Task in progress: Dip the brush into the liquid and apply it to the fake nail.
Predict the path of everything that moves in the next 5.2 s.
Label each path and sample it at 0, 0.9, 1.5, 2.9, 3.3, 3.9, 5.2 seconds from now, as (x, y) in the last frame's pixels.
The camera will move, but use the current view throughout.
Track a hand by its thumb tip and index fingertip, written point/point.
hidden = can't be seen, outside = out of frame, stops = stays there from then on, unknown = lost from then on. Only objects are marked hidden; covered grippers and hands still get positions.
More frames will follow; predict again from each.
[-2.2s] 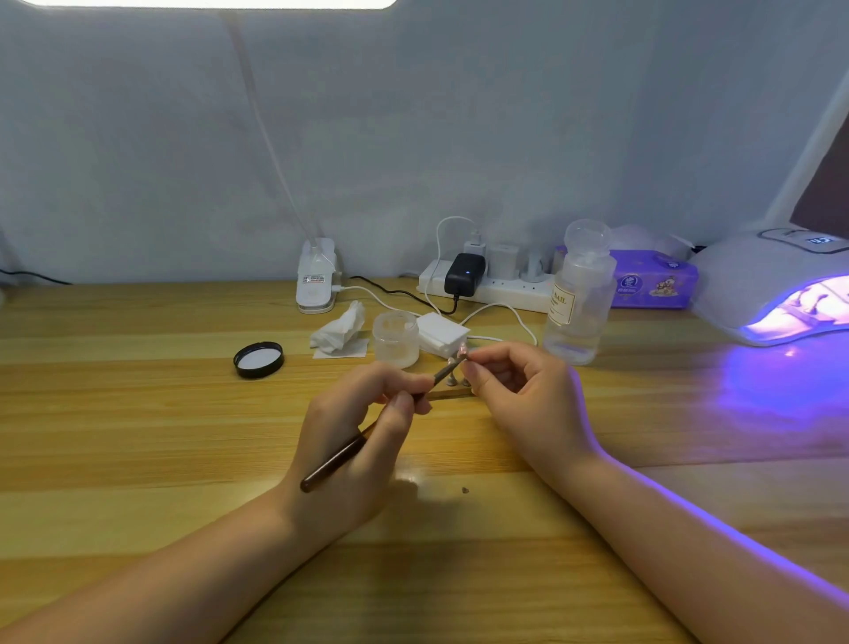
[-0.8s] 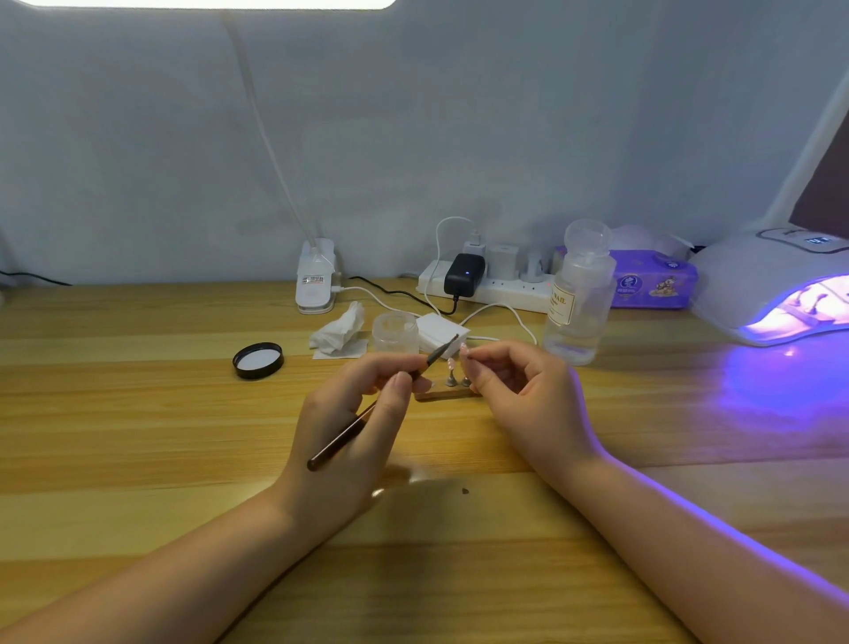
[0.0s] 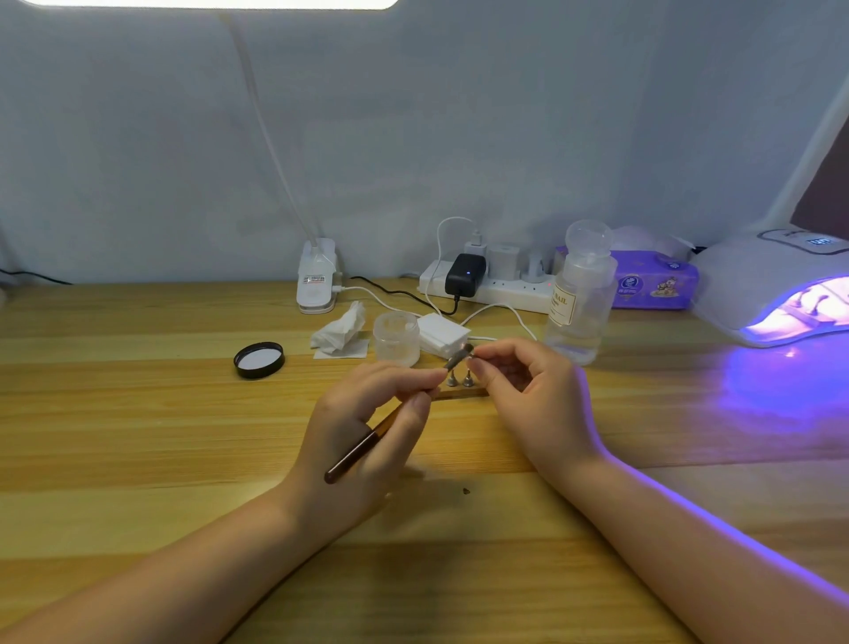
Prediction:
left hand: (424, 389)/(446, 367) (413, 389)/(440, 376) (408, 380)/(435, 365) (421, 388)/(441, 368) (413, 386)/(437, 368) (416, 388)/(439, 370) (409, 387)/(435, 375)

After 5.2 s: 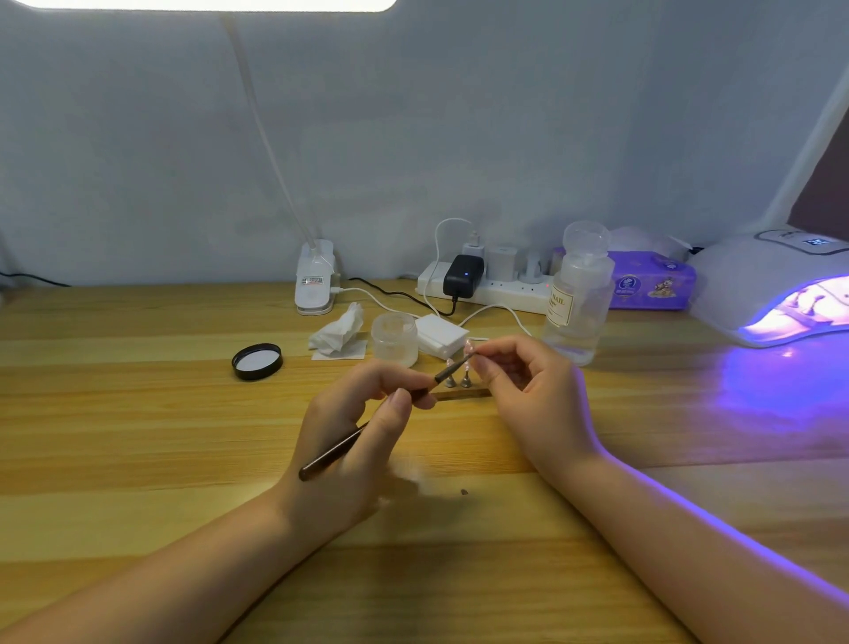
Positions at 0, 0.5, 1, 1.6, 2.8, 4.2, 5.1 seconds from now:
brown nail brush: (385, 416) (387, 416) (376, 377) (400, 381) (380, 421) (399, 389) (395, 388)
pink fake nail on a metal peg: (470, 349) (469, 351) (478, 356) (464, 355) (466, 351) (433, 381) (438, 381)
wooden nail display stand: (458, 393) (458, 393) (458, 393) (455, 393) (461, 396) (437, 400) (466, 394)
left hand: (406, 387)/(433, 376) (411, 391)/(435, 374) (404, 364)/(417, 358) (438, 417)/(434, 356) (400, 388)/(429, 389) (421, 414)/(433, 371) (428, 421)/(433, 368)
right hand: (475, 360)/(469, 347) (478, 361)/(471, 348) (477, 358)/(476, 348) (466, 367)/(464, 362) (473, 363)/(468, 353) (440, 384)/(438, 389) (484, 347)/(501, 390)

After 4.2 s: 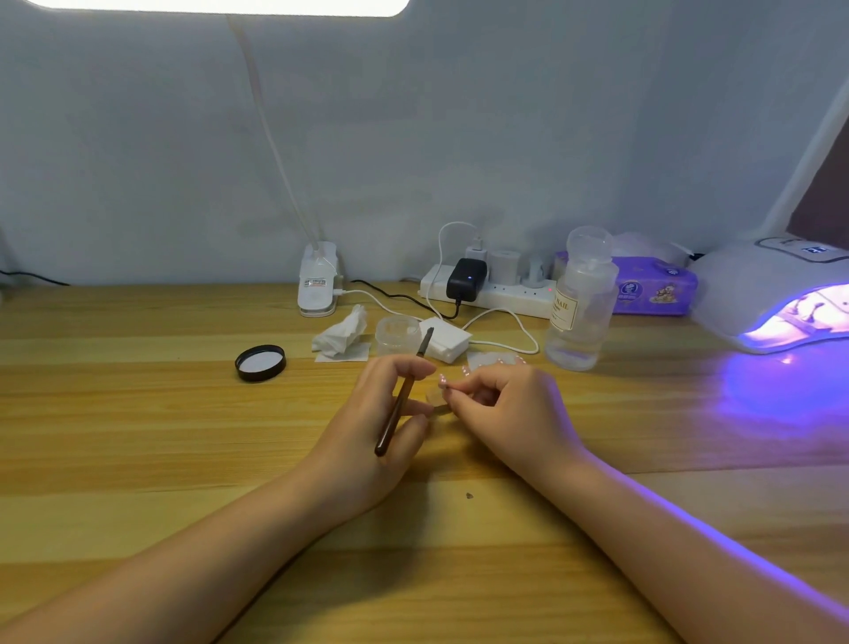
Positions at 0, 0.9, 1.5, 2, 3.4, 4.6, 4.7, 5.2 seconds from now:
brown nail brush: (405, 392) (402, 391) (409, 391) (417, 385) (422, 392) (405, 384) (379, 379) (328, 264)
pink fake nail on a metal peg: (466, 372) (466, 372) (466, 372) (466, 372) (468, 388) (475, 399) (477, 396) (478, 383)
wooden nail display stand: (443, 404) (471, 398) (457, 392) (459, 387) (454, 404) stops
left hand: (426, 417)/(439, 374) (435, 425)/(439, 372) (444, 427)/(444, 369) (449, 440)/(447, 356) (450, 445)/(450, 359) (440, 394)/(439, 350) (414, 364)/(428, 345) (357, 272)/(369, 278)
right hand: (445, 387)/(442, 392) (490, 351)/(506, 393) (463, 382)/(458, 374) (466, 383)/(460, 384) (461, 378)/(458, 379) (462, 406)/(462, 402) (465, 403)/(463, 400) (468, 392)/(460, 390)

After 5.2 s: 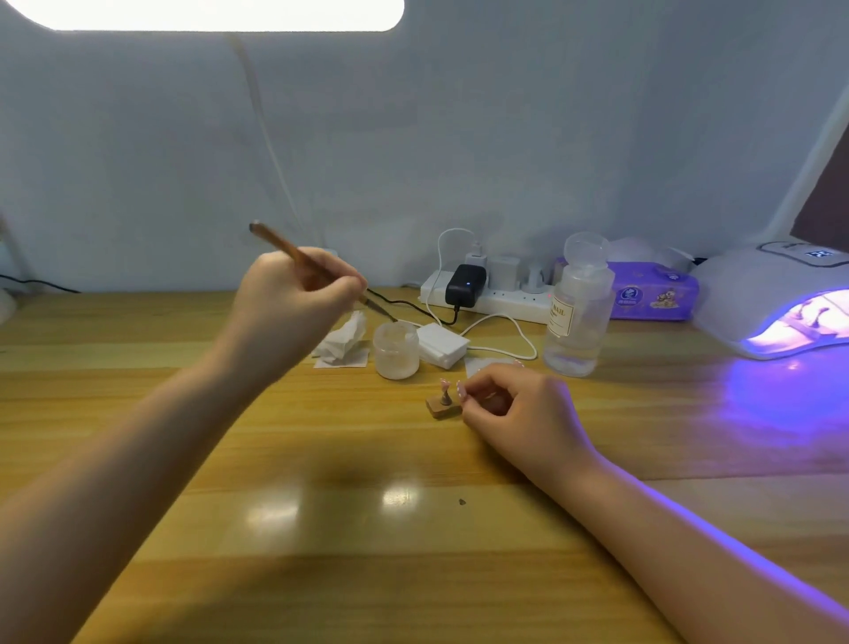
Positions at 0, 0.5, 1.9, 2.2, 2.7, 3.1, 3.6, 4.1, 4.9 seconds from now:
brown nail brush: (324, 272) (373, 290) (365, 279) (370, 286) (361, 284) (360, 287) (342, 262) (356, 259) (380, 418)
pink fake nail on a metal peg: (462, 390) (458, 387) (463, 386) (465, 384) (468, 384) (465, 383) (466, 383) (464, 374) (461, 371)
left hand: (352, 280)/(363, 285) (387, 291)/(385, 305) (381, 275)/(378, 288) (385, 284)/(382, 292) (381, 279)/(370, 291) (386, 278)/(367, 297) (367, 249)/(356, 275) (399, 248)/(402, 257) (426, 393)/(436, 381)
right hand: (463, 398)/(455, 395) (459, 394)/(452, 391) (466, 394)/(458, 392) (466, 395)/(462, 393) (466, 390)/(464, 394) (462, 390)/(461, 393) (464, 390)/(459, 394) (464, 380)/(461, 382) (467, 385)/(462, 374)

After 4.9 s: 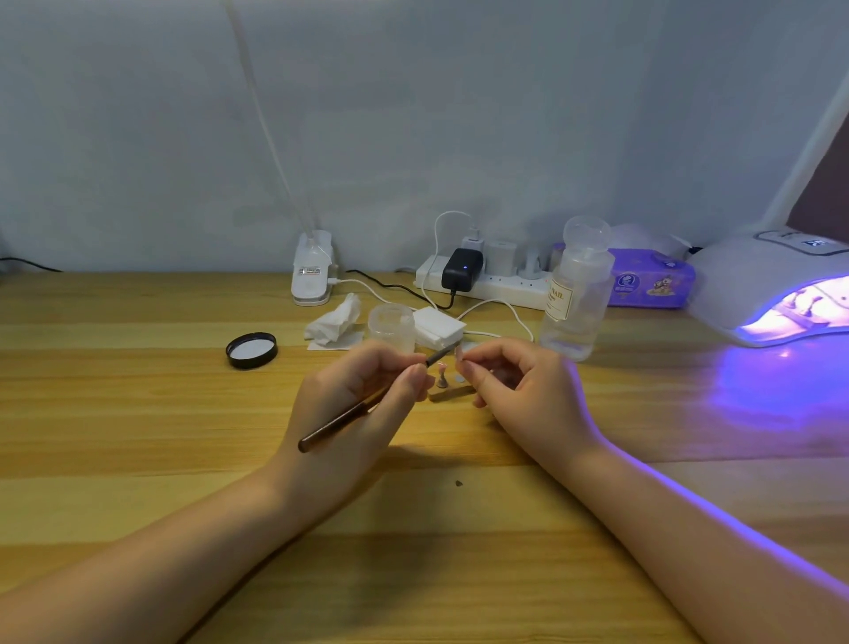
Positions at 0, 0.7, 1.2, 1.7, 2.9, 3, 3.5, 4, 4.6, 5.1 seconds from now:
left hand: (424, 372)/(434, 360) (419, 366)/(427, 365) (415, 370)/(428, 360) (418, 371)/(430, 360) (423, 384)/(438, 368) (417, 388)/(435, 380) (421, 382)/(436, 369) stops

